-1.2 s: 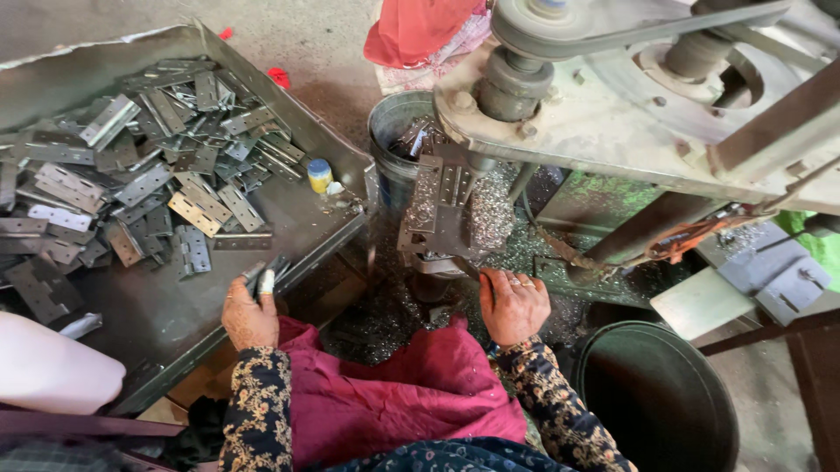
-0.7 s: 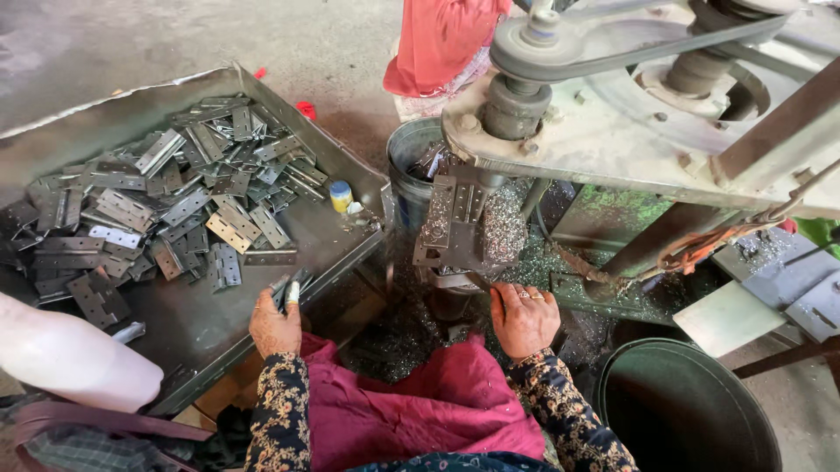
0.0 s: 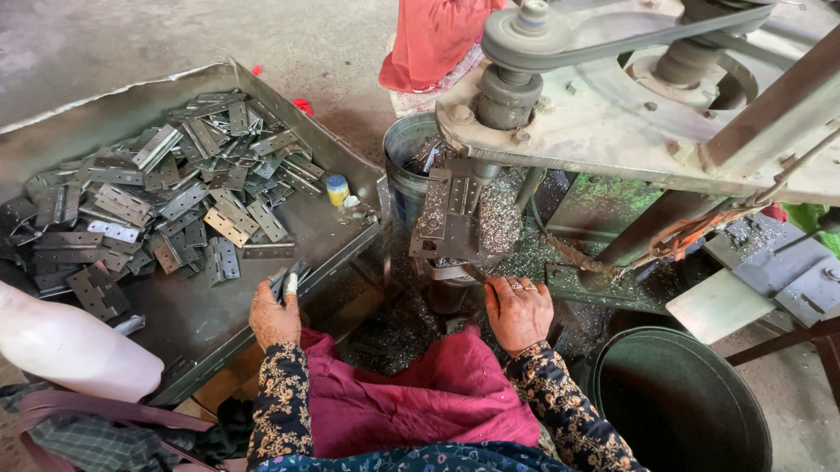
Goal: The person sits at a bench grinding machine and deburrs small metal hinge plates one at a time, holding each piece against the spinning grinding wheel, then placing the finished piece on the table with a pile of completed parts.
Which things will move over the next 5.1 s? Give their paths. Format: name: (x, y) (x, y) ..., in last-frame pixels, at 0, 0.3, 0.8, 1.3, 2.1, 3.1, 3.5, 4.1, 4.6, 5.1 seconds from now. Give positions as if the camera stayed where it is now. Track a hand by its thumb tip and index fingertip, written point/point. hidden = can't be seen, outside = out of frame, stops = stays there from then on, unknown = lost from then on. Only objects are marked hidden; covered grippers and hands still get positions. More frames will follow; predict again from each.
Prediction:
small steel hinge: (289, 279) (287, 279) (288, 279) (289, 280) (290, 283) (303, 262) (305, 255) (297, 264) (282, 276) (285, 270)
left hand: (290, 289)/(271, 280) (292, 288)/(275, 276) (292, 289)/(276, 276) (292, 289)/(273, 280) (295, 291)/(277, 278) (295, 274)/(277, 265) (293, 277)/(282, 252) (280, 281)/(275, 260) (275, 273)/(271, 264) (289, 278)/(270, 257)
right hand: (488, 286)/(492, 282) (485, 285)/(491, 281) (664, 405)/(627, 430) (703, 418)/(650, 409) (677, 359)/(636, 326) (525, 300)/(520, 291) (536, 302)/(530, 293) stops

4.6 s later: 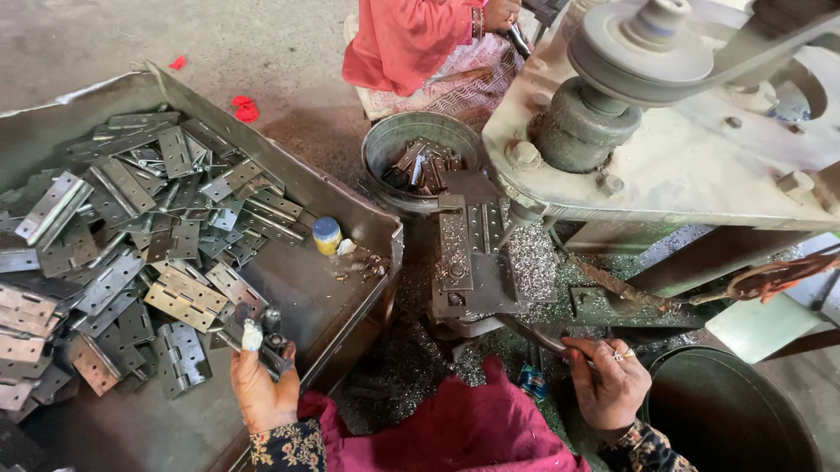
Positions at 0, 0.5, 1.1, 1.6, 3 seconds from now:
small steel hinge: (260, 338) (261, 329) (248, 310) (243, 303) (454, 223)
left hand: (251, 338)/(242, 325) (269, 339)/(240, 315) (257, 317)/(229, 300) (258, 310)/(221, 286) (464, 277)/(453, 269)
right hand: (579, 349)/(572, 339) (580, 348)/(575, 339) (553, 338)/(548, 329) (538, 331)/(536, 325) (515, 373)/(524, 349)

